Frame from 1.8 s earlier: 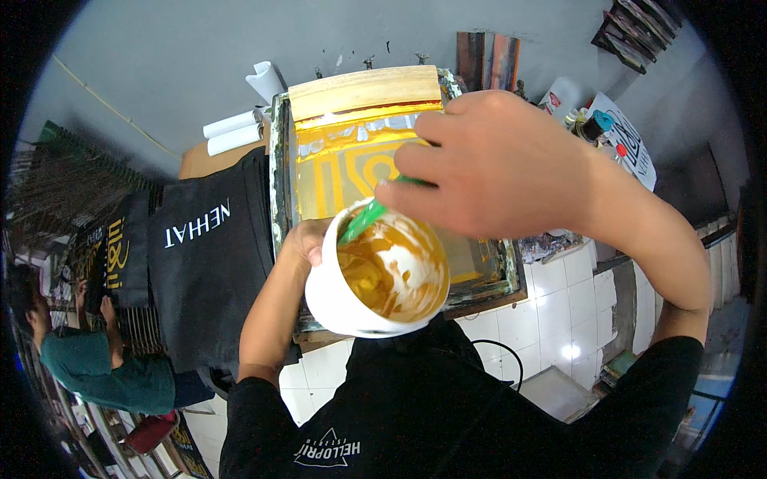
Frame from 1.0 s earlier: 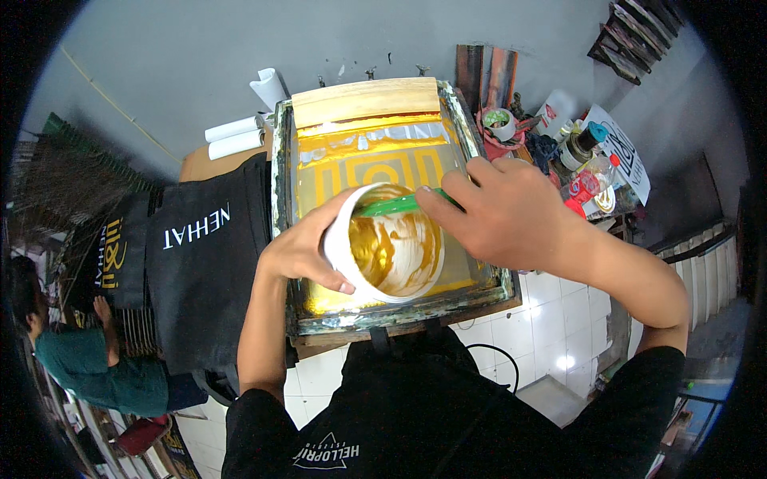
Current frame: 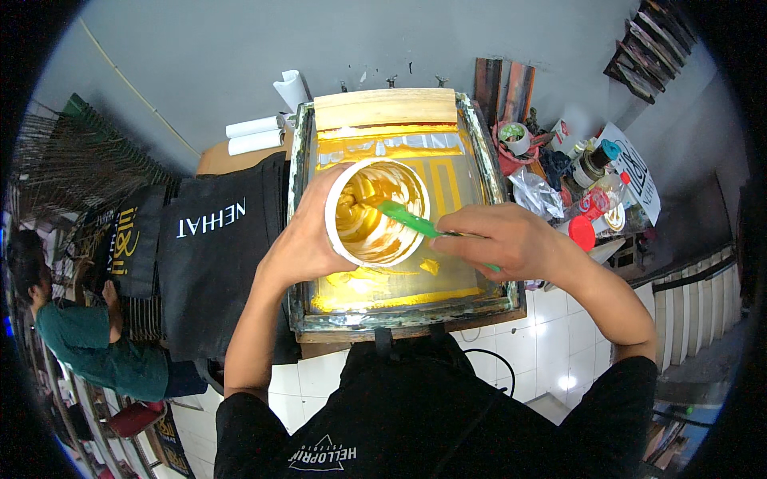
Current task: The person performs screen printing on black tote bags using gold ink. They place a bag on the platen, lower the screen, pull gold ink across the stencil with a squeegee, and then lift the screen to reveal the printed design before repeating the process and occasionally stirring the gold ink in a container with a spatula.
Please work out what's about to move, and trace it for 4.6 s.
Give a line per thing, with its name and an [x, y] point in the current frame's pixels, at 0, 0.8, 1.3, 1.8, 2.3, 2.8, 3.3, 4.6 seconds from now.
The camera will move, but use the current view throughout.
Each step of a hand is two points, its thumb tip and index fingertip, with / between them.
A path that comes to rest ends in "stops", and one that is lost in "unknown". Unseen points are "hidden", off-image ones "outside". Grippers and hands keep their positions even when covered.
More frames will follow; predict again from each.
white plastic ink tub: [378, 213] [354, 169] [350, 153] [351, 148] [349, 152] [354, 151] [374, 147] [406, 158]
green-handled spatula: [419, 224] [388, 187] [361, 187] [373, 187] [378, 159] [384, 176] [403, 193] [457, 181]
left hand: [371, 261]/[358, 168] [374, 197]/[301, 148] [375, 191]/[296, 129] [370, 179]/[307, 107] [365, 184]/[296, 122] [369, 183]/[304, 117] [391, 181]/[322, 117] [394, 180]/[377, 127]
right hand: [467, 253]/[440, 242] [410, 240]/[394, 219] [403, 232]/[367, 217] [413, 224]/[380, 207] [407, 209]/[379, 193] [419, 217]/[388, 199] [442, 222]/[413, 207] [470, 192]/[465, 182]

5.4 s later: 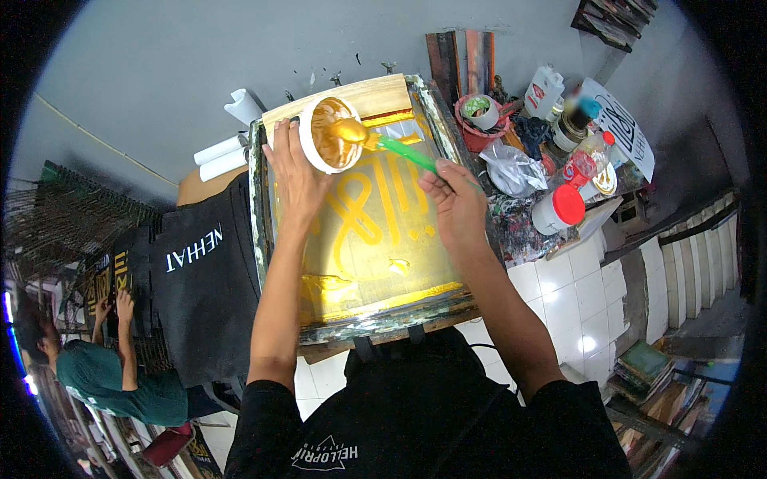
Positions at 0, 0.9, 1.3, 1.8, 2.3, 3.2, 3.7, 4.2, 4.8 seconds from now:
white plastic ink tub: [328, 134] [199, 211] [254, 190] [363, 180] [348, 163] [302, 133] [275, 149] [314, 186] [347, 256]
green-handled spatula: [407, 152] [293, 197] [392, 165] [405, 196] [391, 176] [348, 181] [445, 165] [449, 206] [355, 257]
left hand: [333, 166]/[295, 122] [235, 226]/[161, 216] [284, 216]/[214, 185] [365, 227]/[337, 141] [354, 204]/[305, 123] [324, 151]/[255, 142] [299, 171]/[235, 149] [331, 223]/[279, 169] [303, 306]/[350, 203]
right hand: [447, 167]/[443, 162] [306, 235]/[293, 225] [415, 174]/[412, 165] [444, 226]/[418, 211] [430, 215]/[423, 202] [367, 183]/[358, 175] [461, 183]/[458, 170] [471, 225]/[462, 212] [416, 281]/[397, 281]

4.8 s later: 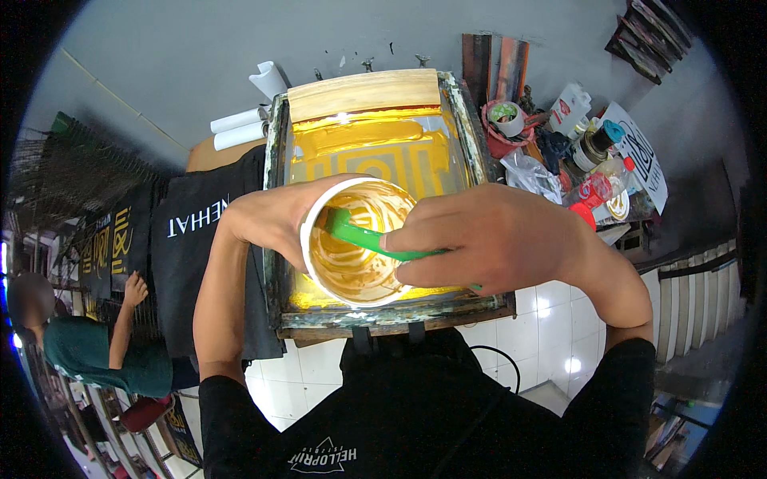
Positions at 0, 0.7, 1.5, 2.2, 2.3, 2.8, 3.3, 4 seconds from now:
white plastic ink tub: [363, 241] [357, 220] [350, 159] [345, 153] [349, 157] [345, 155] [343, 153] [320, 144]
green-handled spatula: [378, 242] [399, 210] [383, 187] [386, 185] [384, 162] [379, 182] [385, 171] [365, 179]
left hand: [311, 287]/[373, 188] [309, 269]/[364, 172] [343, 212]/[319, 111] [350, 202]/[301, 113] [352, 203]/[308, 113] [353, 198]/[297, 114] [353, 191]/[287, 115] [344, 181]/[260, 125]
right hand: [436, 275]/[418, 272] [460, 232]/[434, 223] [438, 231]/[408, 221] [443, 228]/[413, 218] [433, 206]/[406, 196] [431, 224]/[400, 219] [432, 218]/[407, 199] [400, 224]/[385, 207]

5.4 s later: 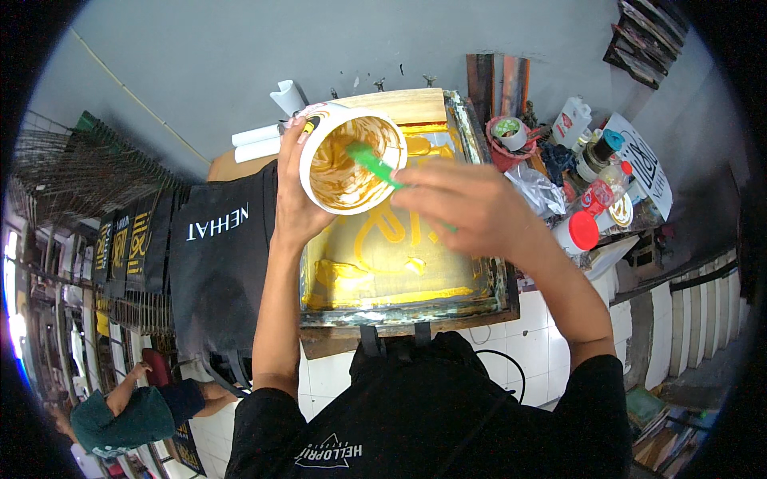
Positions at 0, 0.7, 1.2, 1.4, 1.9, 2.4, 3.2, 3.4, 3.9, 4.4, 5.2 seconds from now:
white plastic ink tub: [351, 159] [360, 172] [365, 162] [302, 158] [248, 207] [313, 194] [368, 182] [372, 185] [363, 184] [319, 187] [360, 206]
green-handled spatula: [387, 174] [416, 174] [410, 199] [442, 179] [362, 263] [444, 195] [366, 216] [368, 221] [436, 167] [462, 224] [440, 222]
left hand: [361, 190]/[310, 134] [362, 204]/[323, 141] [365, 190]/[331, 138] [315, 185]/[264, 146] [280, 230]/[205, 209] [331, 226]/[280, 178] [361, 232]/[345, 136] [361, 231]/[352, 138] [349, 218]/[348, 148] [314, 221]/[292, 162] [356, 247]/[349, 173]
right hand: [425, 211]/[400, 197] [435, 183]/[427, 174] [443, 210]/[437, 206] [486, 202]/[481, 195] [398, 301]/[382, 297] [485, 223]/[479, 215] [406, 270]/[408, 261] [414, 276]/[414, 268] [468, 175]/[457, 163] [485, 240]/[479, 225] [491, 256]/[475, 250]

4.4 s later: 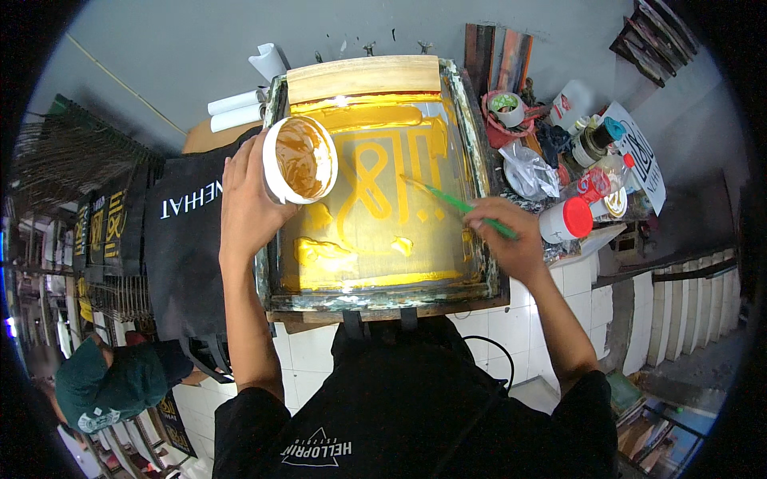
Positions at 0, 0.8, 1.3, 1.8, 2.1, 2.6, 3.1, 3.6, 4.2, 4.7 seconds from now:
white plastic ink tub: [300, 159] [346, 181] [369, 196] [356, 154] [340, 141] [342, 141] [322, 137] [320, 137] [260, 168] [305, 178]
green-handled spatula: [458, 205] [441, 207] [398, 198] [410, 173] [399, 185] [404, 149] [373, 174] [394, 171] [392, 253] [470, 222]
left hand: [293, 196]/[270, 132] [340, 227]/[334, 144] [338, 245]/[362, 143] [351, 194]/[322, 109] [353, 174]/[287, 122] [354, 170]/[296, 127] [339, 165]/[273, 134] [330, 165]/[279, 126] [291, 194]/[209, 170] [321, 214]/[258, 160]
right hand: [481, 223]/[476, 207] [496, 250]/[480, 243] [448, 239]/[447, 234] [442, 205]/[429, 193] [413, 209]/[409, 194] [416, 186]/[419, 164] [383, 194]/[381, 182] [447, 197]/[436, 185] [434, 298]/[419, 288] [515, 257]/[506, 250]

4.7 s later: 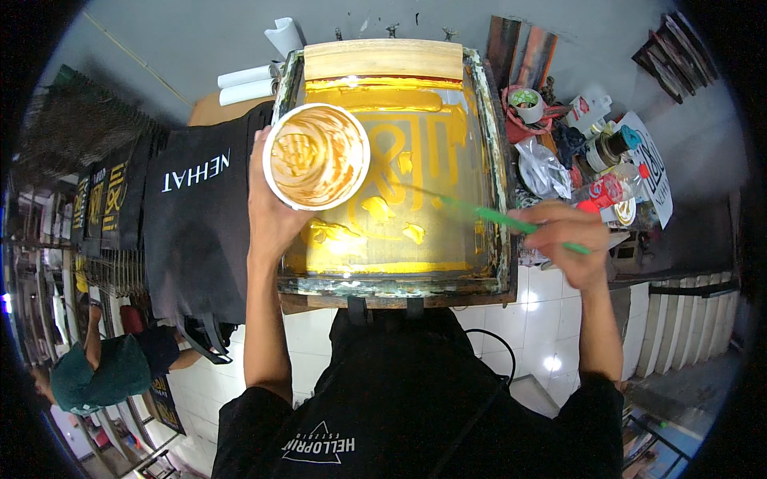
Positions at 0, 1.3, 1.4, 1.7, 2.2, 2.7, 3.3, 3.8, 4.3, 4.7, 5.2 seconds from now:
white plastic ink tub: [316, 157] [368, 143] [369, 142] [359, 139] [264, 151] [296, 154] [354, 142] [356, 145] [352, 148] [253, 159] [225, 182]
green-handled spatula: [489, 214] [415, 158] [411, 162] [412, 176] [391, 189] [441, 192] [370, 196] [357, 179] [374, 185] [435, 166] [340, 189]
left hand: [331, 195]/[267, 135] [372, 182]/[322, 106] [373, 181]/[322, 105] [367, 176]/[315, 107] [281, 183]/[223, 141] [311, 184]/[258, 134] [366, 178]/[307, 111] [363, 177]/[311, 114] [351, 183]/[309, 116] [270, 191]/[213, 146] [252, 207]/[184, 177]
right hand: [532, 254]/[525, 247] [435, 200]/[427, 176] [430, 205]/[422, 182] [437, 206]/[428, 182] [423, 229]/[413, 210] [471, 229]/[457, 212] [401, 235]/[383, 215] [389, 232]/[367, 209] [408, 212]/[389, 196] [463, 184]/[456, 170] [372, 228]/[353, 216]

